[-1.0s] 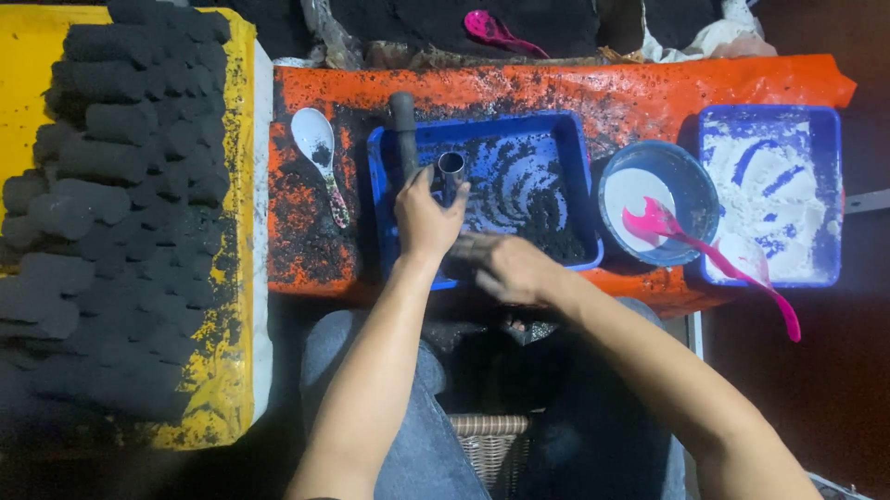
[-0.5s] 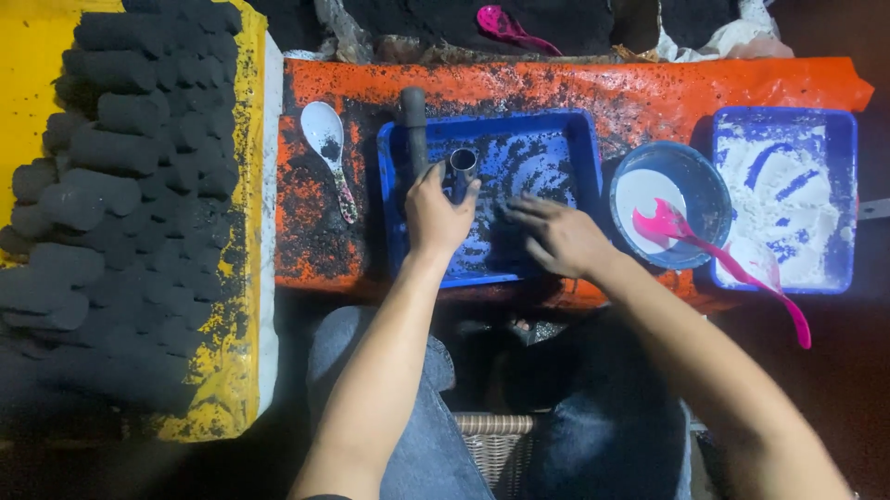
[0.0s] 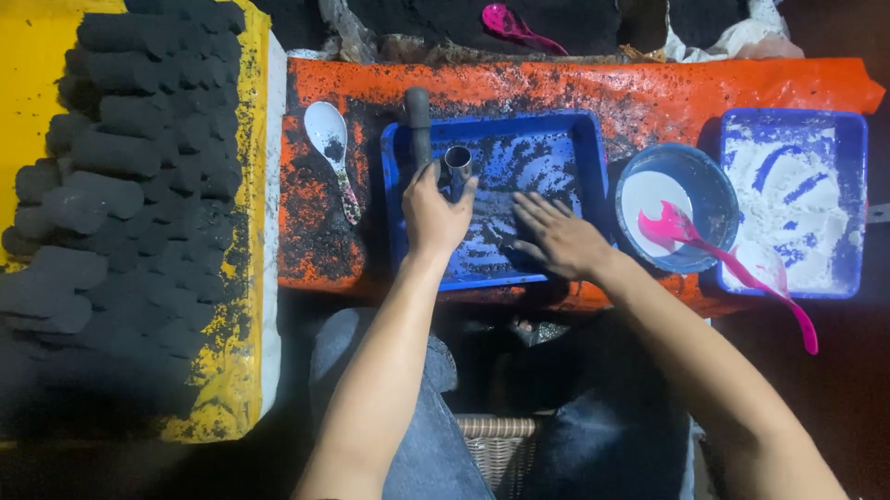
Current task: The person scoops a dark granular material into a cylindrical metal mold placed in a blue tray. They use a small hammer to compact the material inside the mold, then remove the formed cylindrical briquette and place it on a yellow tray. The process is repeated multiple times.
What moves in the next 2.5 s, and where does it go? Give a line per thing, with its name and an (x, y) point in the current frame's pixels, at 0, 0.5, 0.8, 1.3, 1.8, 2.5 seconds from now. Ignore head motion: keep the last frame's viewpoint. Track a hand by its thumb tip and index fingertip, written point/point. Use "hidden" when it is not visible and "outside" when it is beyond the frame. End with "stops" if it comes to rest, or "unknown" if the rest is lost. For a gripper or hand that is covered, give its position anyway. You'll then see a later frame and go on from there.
cylindrical metal mold: (456, 169) (432, 161) (431, 161) (432, 162) (436, 160) (440, 160)
left hand: (470, 180)/(447, 167) (456, 167)/(427, 159) (453, 166)/(420, 157) (456, 167)/(425, 158) stops
right hand: (511, 244)/(510, 206) (436, 250)/(429, 217) (460, 239)/(467, 199) (460, 214)/(478, 170) (477, 191)/(502, 153) (522, 236)/(548, 202)

